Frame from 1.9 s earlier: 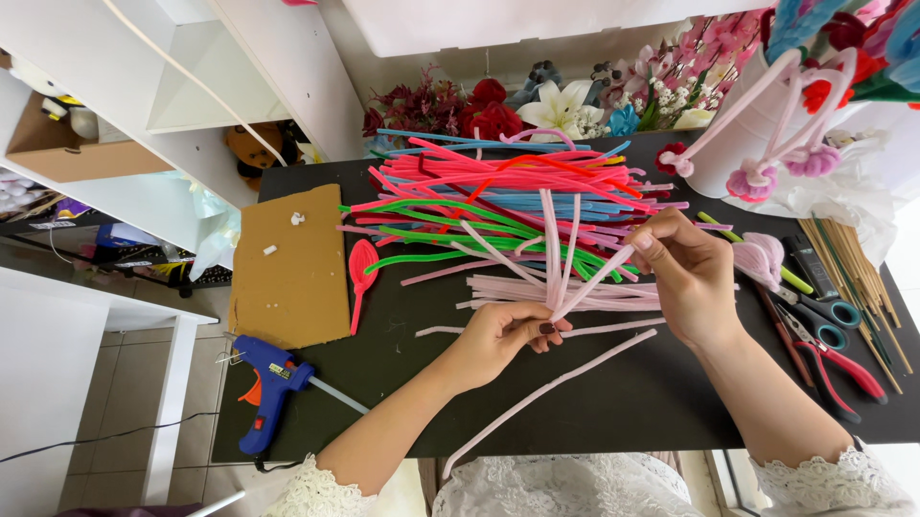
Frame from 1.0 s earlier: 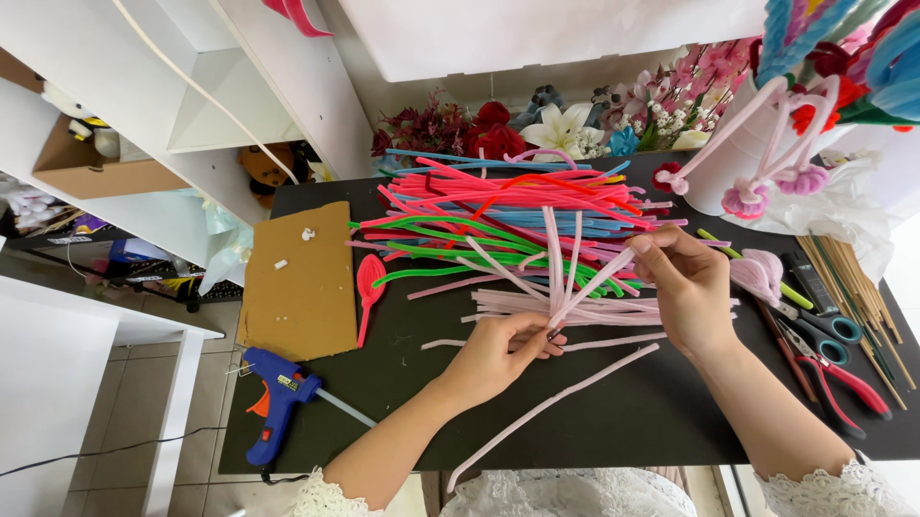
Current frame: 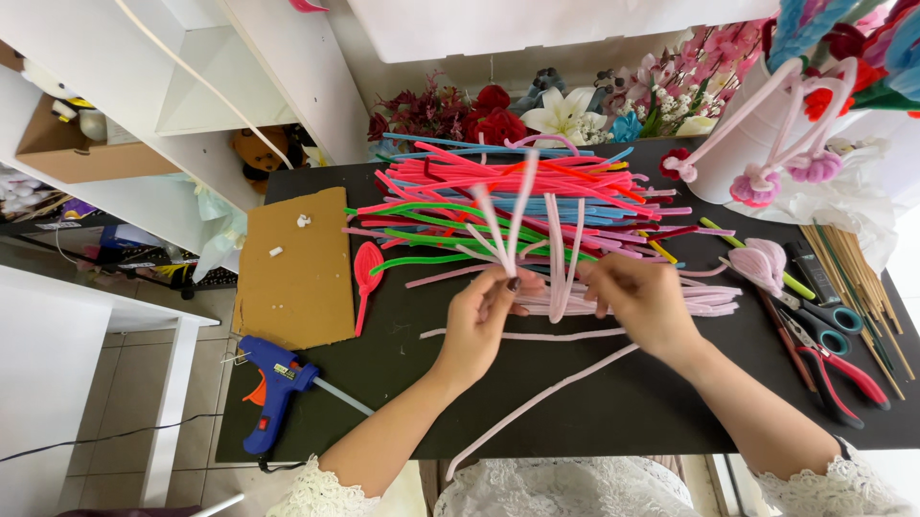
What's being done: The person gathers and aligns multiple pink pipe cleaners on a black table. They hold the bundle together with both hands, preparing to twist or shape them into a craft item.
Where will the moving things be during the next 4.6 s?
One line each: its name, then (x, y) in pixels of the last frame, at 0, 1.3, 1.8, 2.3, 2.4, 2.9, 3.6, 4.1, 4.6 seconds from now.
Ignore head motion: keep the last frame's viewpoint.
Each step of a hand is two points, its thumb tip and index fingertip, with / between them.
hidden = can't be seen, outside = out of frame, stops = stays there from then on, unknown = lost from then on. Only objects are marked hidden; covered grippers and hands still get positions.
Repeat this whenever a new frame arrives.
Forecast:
bundle of folded pale pink pipe cleaners: (535, 264) (571, 265) (572, 255) (602, 276) (602, 279) (610, 288) (609, 287) (608, 305) (606, 308)
left hand: (517, 283)/(533, 279) (548, 319)/(550, 301) (545, 312)/(545, 302) (538, 300)/(541, 290) (534, 296)/(542, 285) (535, 300)/(533, 275) (534, 297)/(535, 281) (538, 304)/(534, 285) (534, 305)/(533, 289)
right hand: (589, 271)/(580, 287) (553, 290)/(547, 281) (552, 288)/(561, 281) (551, 298)/(560, 290) (549, 294)/(561, 288) (559, 297)/(567, 289) (563, 296)/(570, 285) (563, 303)/(567, 292) (555, 308)/(561, 297)

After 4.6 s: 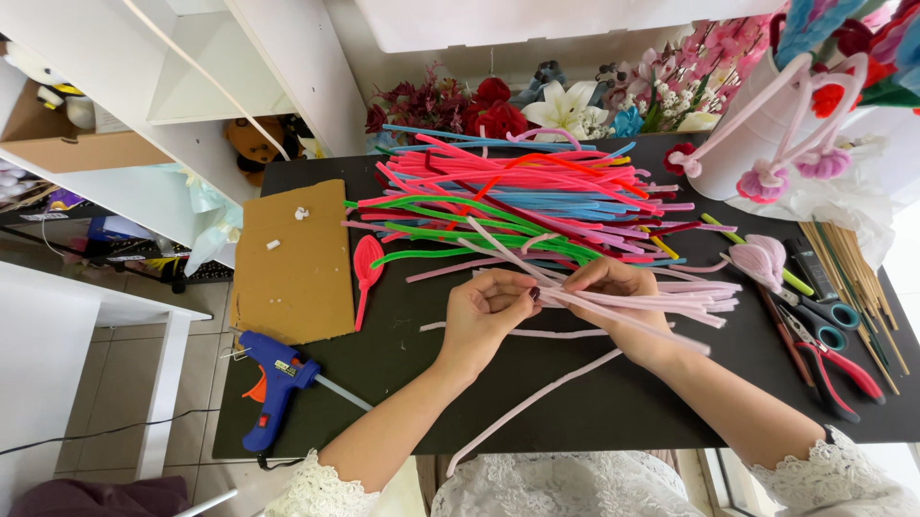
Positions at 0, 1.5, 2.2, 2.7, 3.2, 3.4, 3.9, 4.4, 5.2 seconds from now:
bundle of folded pale pink pipe cleaners: (611, 303) (552, 331) (555, 330) (546, 329) (542, 332) (541, 334) (542, 332) (537, 322) (542, 285)
left hand: (539, 299)/(538, 283) (542, 292)/(540, 276) (545, 297)/(545, 276) (541, 293)/(543, 278) (543, 286)/(546, 269) (540, 287)/(543, 272) (532, 287)/(538, 280) (530, 285)/(532, 277) (511, 265)/(523, 243)
right hand: (559, 303)/(566, 291) (571, 302)/(559, 278) (560, 300)/(551, 292) (562, 298)/(553, 284) (554, 310)/(549, 298) (540, 318)/(536, 303) (551, 316)/(541, 318) (515, 335)/(498, 345) (557, 294)/(553, 326)

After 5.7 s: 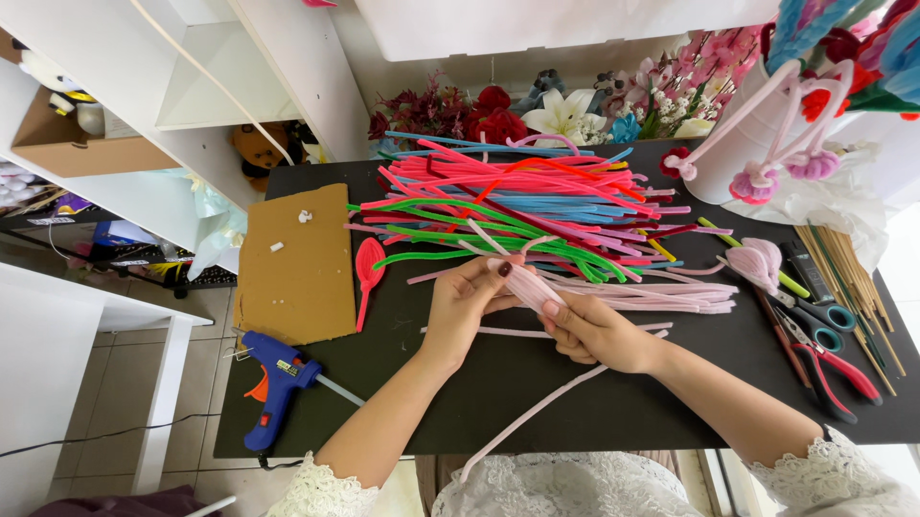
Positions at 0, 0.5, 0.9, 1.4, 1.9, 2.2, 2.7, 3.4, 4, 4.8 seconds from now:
bundle of folded pale pink pipe cleaners: (538, 292) (535, 292) (537, 292) (528, 294) (527, 293) (529, 298) (526, 295) (538, 329) (537, 307) (553, 280)
left hand: (511, 263)/(526, 256) (513, 270)/(523, 258) (524, 277)/(526, 257) (531, 290)/(528, 269) (515, 270)/(519, 252) (504, 270)/(516, 249) (533, 285)/(532, 255) (566, 314)/(568, 311) (551, 296)/(545, 276) (503, 265)/(506, 243)
right hand: (550, 303)/(549, 333) (548, 303)/(555, 334) (556, 292)/(550, 328) (543, 308)/(548, 336) (540, 312)/(538, 335) (539, 312)/(537, 336) (538, 314)/(532, 339) (546, 302)/(536, 276) (561, 282)/(554, 250) (582, 277)/(574, 260)

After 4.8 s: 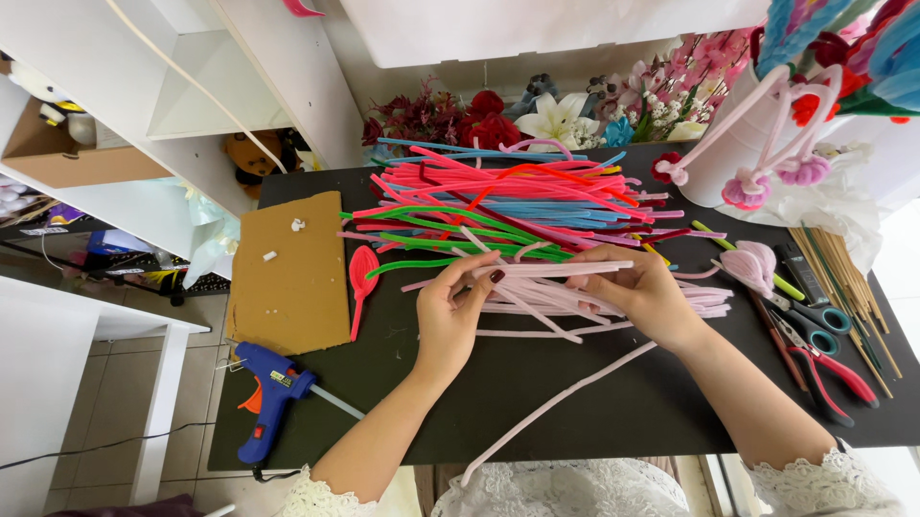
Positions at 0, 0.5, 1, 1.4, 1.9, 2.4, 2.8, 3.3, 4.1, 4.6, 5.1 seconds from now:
bundle of folded pale pink pipe cleaners: (546, 287) (552, 283) (555, 261) (533, 249) (578, 284) (554, 281) (573, 353) (565, 351) (544, 319) (526, 290) (546, 311)
left hand: (495, 273)/(498, 251) (500, 272)/(491, 270) (512, 289)/(516, 271) (502, 280)/(509, 270) (533, 302)/(535, 298) (499, 271)/(498, 255) (537, 321)/(537, 304) (530, 305)/(534, 295) (514, 285)/(520, 276) (478, 263)/(478, 251) (500, 273)/(496, 264)
right hand: (575, 283)/(568, 267) (608, 309)/(553, 268) (604, 261)/(587, 244) (627, 244)/(619, 232) (557, 300)/(556, 291) (641, 252)/(591, 241) (548, 330)/(540, 309) (541, 322)/(542, 310) (538, 335)/(531, 327) (547, 302)/(553, 340) (624, 248)/(587, 257)

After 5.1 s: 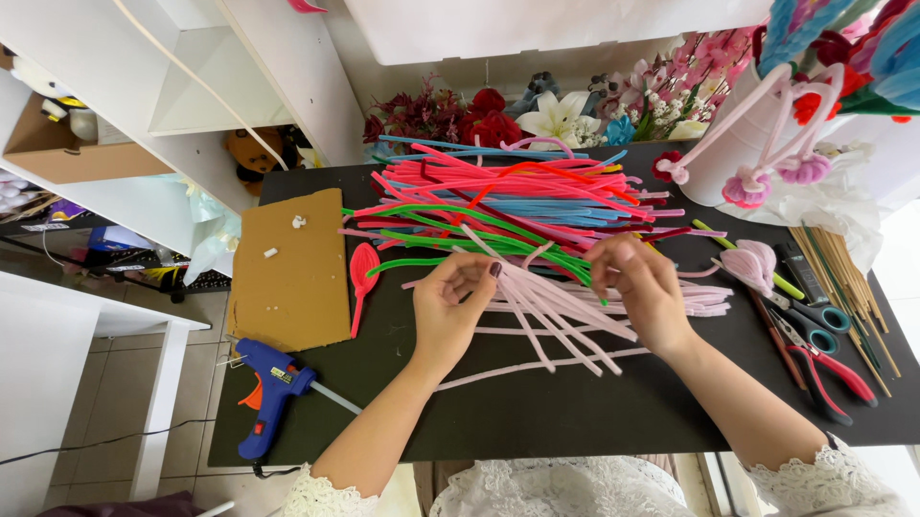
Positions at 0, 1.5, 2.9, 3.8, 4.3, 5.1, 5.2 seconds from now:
bundle of folded pale pink pipe cleaners: (546, 309) (562, 344) (507, 263) (437, 236) (570, 275) (578, 292) (574, 304)
left hand: (500, 270)/(496, 261) (540, 314)/(541, 289) (539, 294)/(539, 289) (449, 252)/(454, 236) (540, 311)/(543, 295) (530, 294)/(517, 271) (522, 286)/(514, 268)
right hand: (624, 246)/(587, 255) (545, 304)/(539, 297) (540, 308)/(535, 296) (604, 245)/(585, 255) (559, 303)/(553, 287) (548, 303)/(535, 286) (545, 316)/(527, 284)

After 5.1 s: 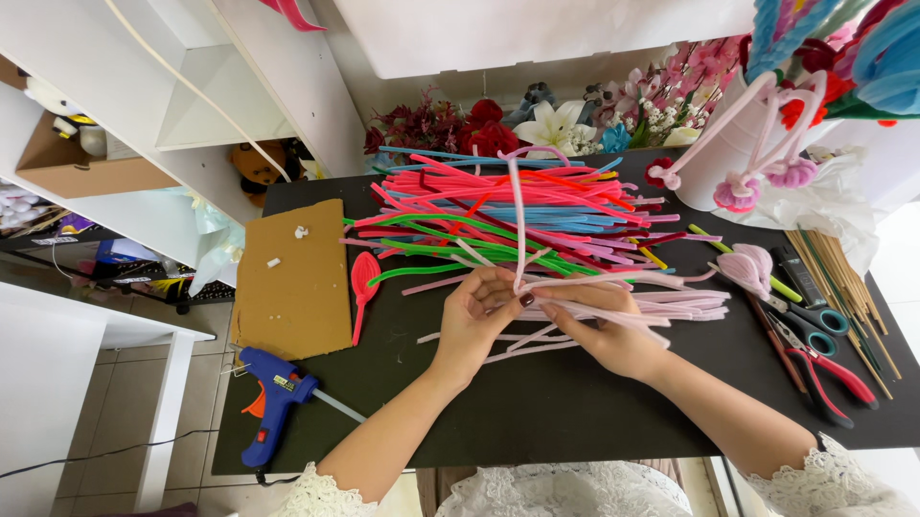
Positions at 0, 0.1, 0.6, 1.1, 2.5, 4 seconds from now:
bundle of folded pale pink pipe cleaners: (575, 297) (571, 309) (580, 290) (558, 297) (538, 305) (532, 304)
left hand: (528, 300)/(515, 277) (520, 292)/(513, 275) (532, 306)/(530, 280) (520, 291)/(511, 269) (524, 299)/(525, 297) (523, 295)/(529, 303)
right hand: (545, 308)/(533, 292) (542, 321)/(525, 290) (635, 288)/(552, 280) (569, 291)/(567, 274) (541, 318)/(536, 306) (550, 323)/(552, 330)

